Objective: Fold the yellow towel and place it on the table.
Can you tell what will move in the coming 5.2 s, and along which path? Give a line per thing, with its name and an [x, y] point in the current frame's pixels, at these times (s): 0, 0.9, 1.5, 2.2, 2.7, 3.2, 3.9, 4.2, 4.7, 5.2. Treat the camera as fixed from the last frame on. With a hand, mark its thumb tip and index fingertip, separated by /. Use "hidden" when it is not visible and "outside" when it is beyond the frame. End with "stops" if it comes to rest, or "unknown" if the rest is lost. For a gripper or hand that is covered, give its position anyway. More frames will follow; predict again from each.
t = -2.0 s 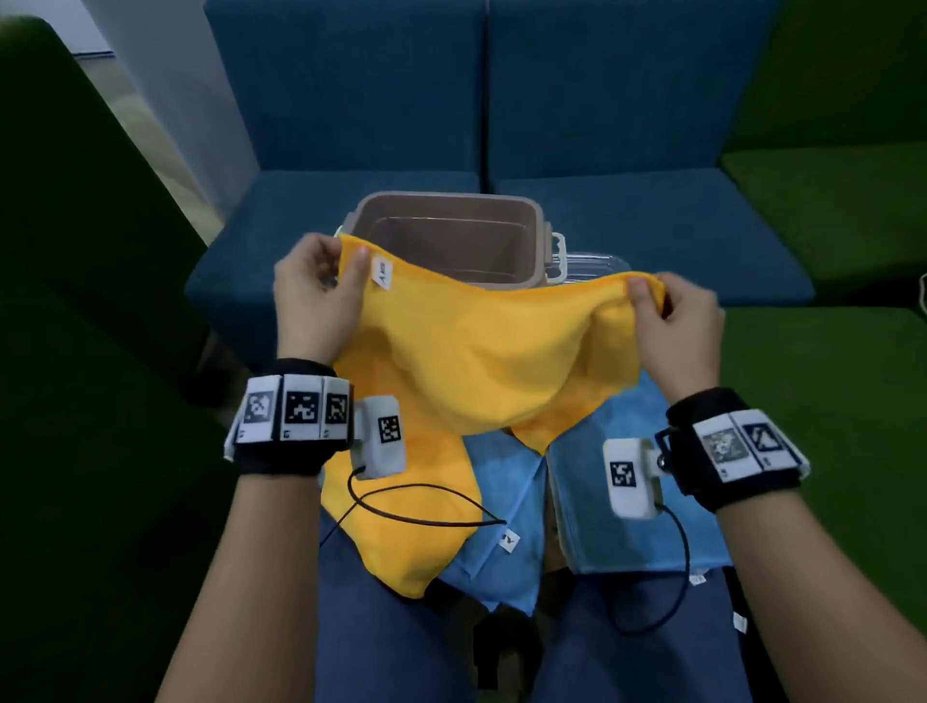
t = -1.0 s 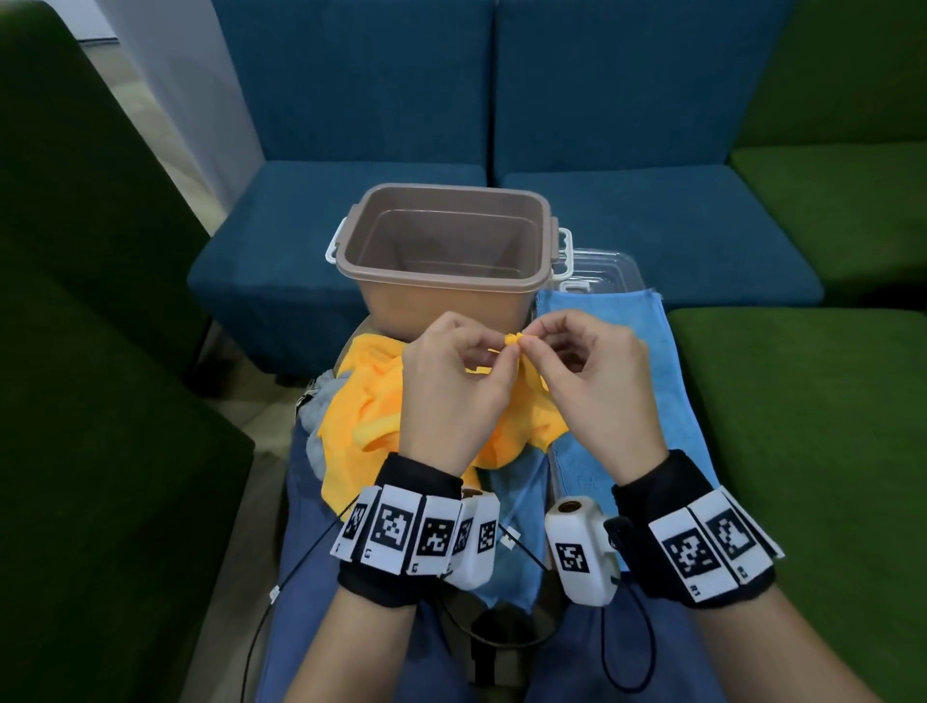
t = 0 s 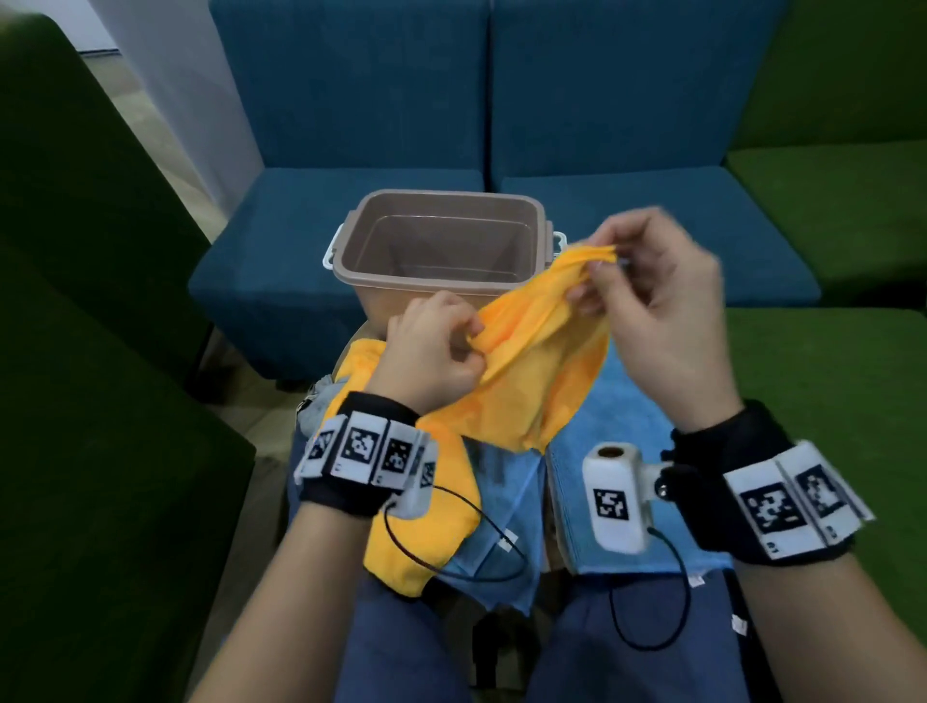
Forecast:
yellow towel: [529, 362] [540, 255] [588, 323] [665, 318] [622, 475] [625, 436] [614, 435] [618, 429] [617, 433] [614, 420]
left hand: [479, 357]/[483, 341] [412, 108]/[370, 98] [441, 200]/[474, 184] [551, 252]/[564, 142] [566, 377]/[549, 336] [574, 352]/[548, 297] [567, 383]/[537, 330] [571, 456]/[559, 405] [573, 476]/[576, 445] [592, 464]/[569, 397]
right hand: [599, 261]/[593, 251] [750, 91]/[754, 97] [721, 179]/[711, 162] [821, 192]/[845, 96] [656, 375]/[660, 323] [657, 330]/[652, 297] [633, 367]/[655, 331] [660, 444]/[702, 403] [679, 452]/[678, 430] [624, 490]/[613, 439]

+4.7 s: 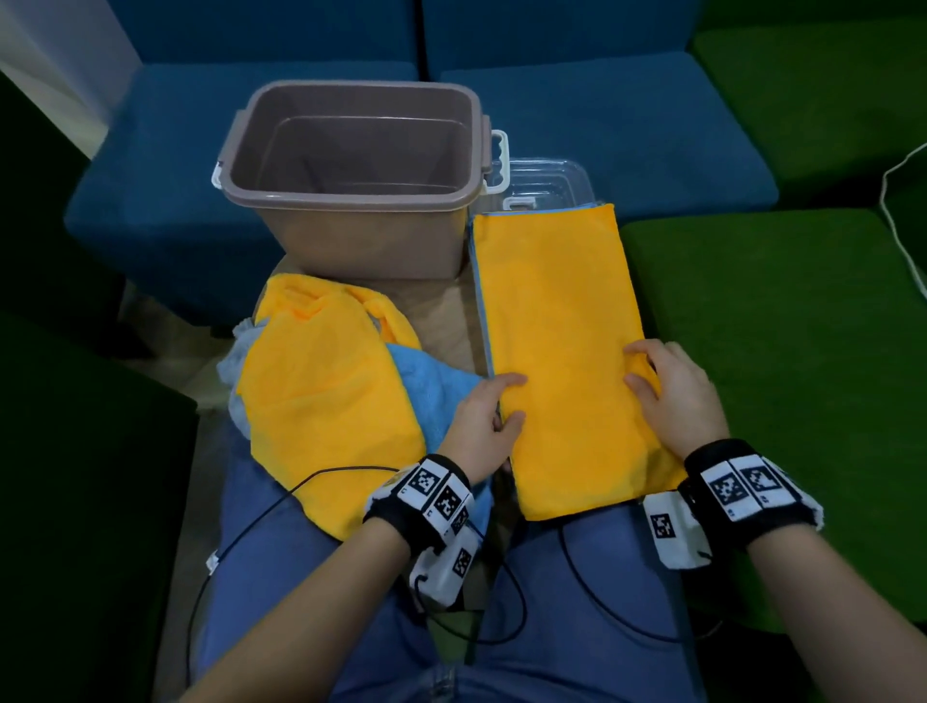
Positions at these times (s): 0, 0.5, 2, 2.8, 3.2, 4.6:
yellow towel: [568, 359] [564, 346] [564, 346] [562, 342] [555, 359] [555, 359]
left hand: [521, 408]/[524, 376] [541, 394]/[517, 325] [537, 365]/[515, 258] [537, 458]/[514, 467] [553, 426]/[542, 337] [458, 305]/[451, 283]
right hand: [630, 374]/[629, 351] [573, 419]/[563, 366] [629, 438]/[618, 382] [651, 421]/[643, 425] [562, 424]/[552, 348] [567, 275]/[584, 246]

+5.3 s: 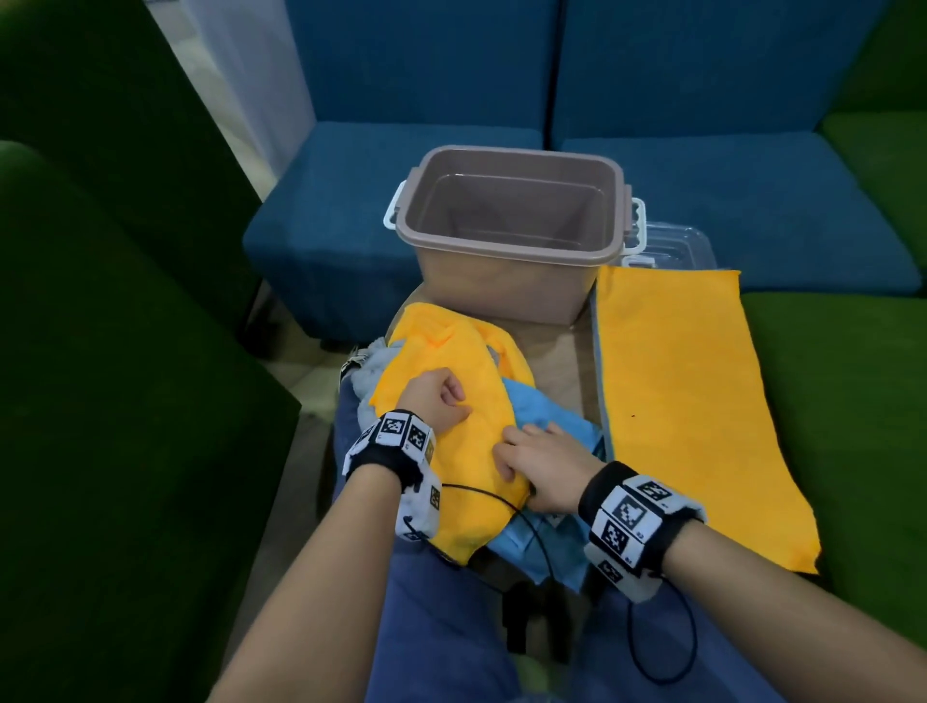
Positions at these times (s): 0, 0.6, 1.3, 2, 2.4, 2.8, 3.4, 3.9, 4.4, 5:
yellow towel: [466, 428] [465, 428] [598, 348] [568, 320] [546, 271] [555, 233] [640, 163] [586, 332] [581, 384] [583, 373]
left hand: [467, 409]/[460, 400] [498, 391]/[492, 385] [576, 250]/[574, 259] [441, 213]/[471, 198] [374, 135]/[382, 122] [342, 83]/[349, 95] outside [419, 231]/[421, 233] [451, 394]/[444, 394] [447, 365]/[440, 363]
right hand: [531, 491]/[509, 477] [517, 406]/[524, 415] [617, 261]/[608, 248] [690, 218]/[693, 216] [763, 150]/[768, 148] [870, 85]/[857, 101] outside [786, 229]/[771, 227] [764, 390]/[749, 388] [742, 374]/[755, 368]

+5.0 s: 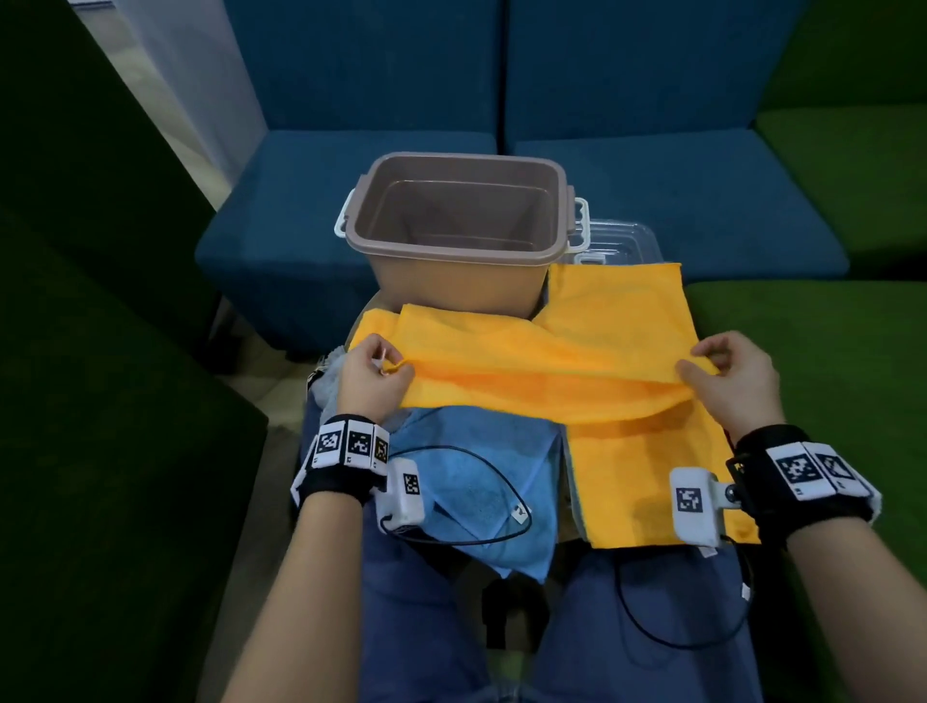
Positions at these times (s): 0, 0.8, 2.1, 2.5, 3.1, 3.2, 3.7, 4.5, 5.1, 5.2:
yellow towel: [536, 370] [543, 382] [538, 384] [530, 380] [535, 380] [535, 379] [534, 379] [536, 325] [596, 326] [594, 321]
left hand: [405, 370]/[397, 367] [408, 439]/[398, 433] [490, 409]/[472, 414] [467, 364]/[440, 330] [470, 369]/[395, 320] [469, 368]/[402, 318] [419, 344]/[414, 337] [365, 275]/[372, 261] [626, 234]/[601, 166] [609, 217]/[597, 213]
right hand: [684, 361]/[696, 354] [696, 400]/[704, 398] [674, 376]/[687, 350] [610, 328]/[617, 297] [627, 326]/[656, 310] [638, 315]/[658, 312] [669, 305]/[669, 310] [713, 267]/[710, 275] [607, 225]/[604, 227] [603, 227]/[611, 227]

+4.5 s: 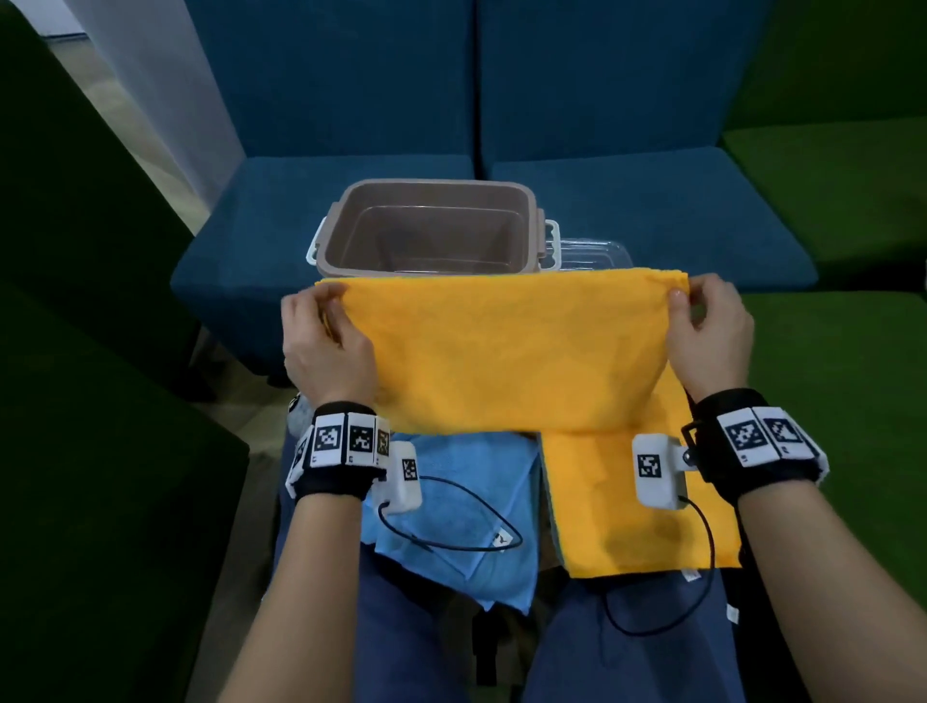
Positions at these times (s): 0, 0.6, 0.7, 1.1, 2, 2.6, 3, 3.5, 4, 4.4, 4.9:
yellow towel: [507, 351] [560, 353] [559, 348] [545, 288] [565, 199] [619, 359] [622, 387] [605, 393] [601, 393] [608, 398] [618, 413]
left hand: [330, 306]/[338, 292] [583, 263]/[556, 196] [567, 246]/[557, 241] [465, 197]/[488, 185] [494, 153]/[471, 83] [559, 288]/[524, 221] [574, 375]/[549, 317] [541, 346]/[536, 299] [552, 349]/[535, 309] [568, 458]/[540, 386] [581, 494]/[529, 409]
right hand: [679, 288]/[678, 296] [566, 253]/[564, 255] [562, 255]/[572, 254] [615, 275]/[618, 275] [671, 187]/[645, 129] [653, 290]/[674, 227] [663, 362]/[675, 301] [628, 340]/[648, 294] [641, 339]/[656, 310] [638, 428]/[685, 359] [683, 451]/[719, 393]

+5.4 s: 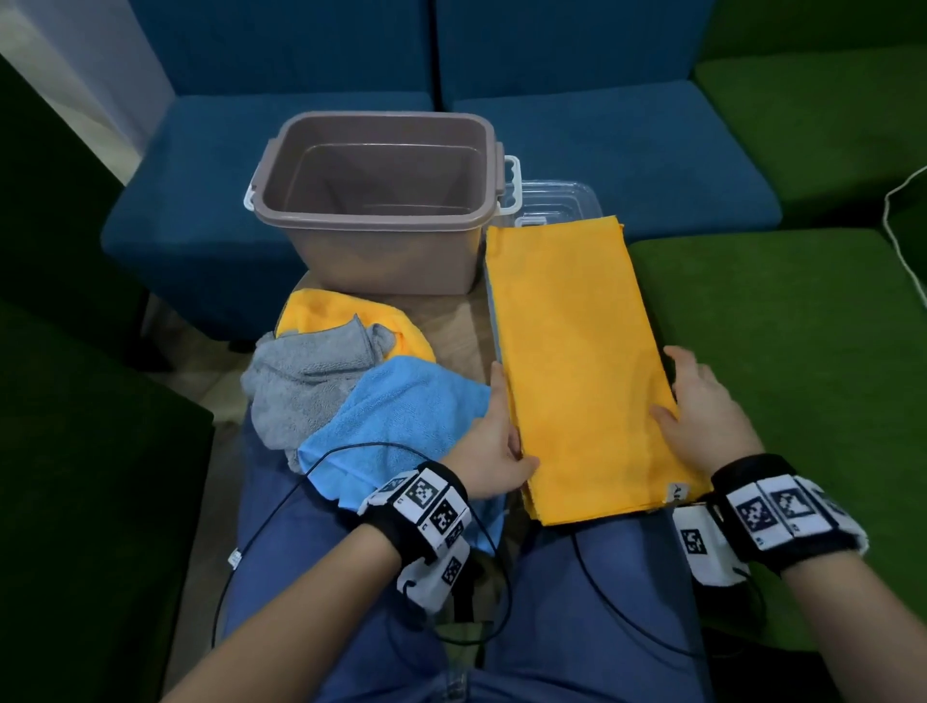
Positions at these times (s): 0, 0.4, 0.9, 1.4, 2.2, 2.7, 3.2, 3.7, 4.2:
left hand: [539, 459]/[494, 359] [564, 427]/[543, 353] [545, 364]/[516, 307] [500, 302]/[501, 261] [559, 359]/[513, 262] [562, 456]/[547, 351] [560, 434]/[545, 356] [544, 467]/[541, 352] [548, 475]/[538, 348]
right hand: [653, 404]/[665, 349] [573, 440]/[562, 380] [612, 352]/[615, 298] [623, 297]/[616, 266] [555, 286]/[573, 249] [546, 335]/[557, 283] [565, 379]/[574, 326] [552, 461]/[552, 383] [608, 452]/[622, 375]

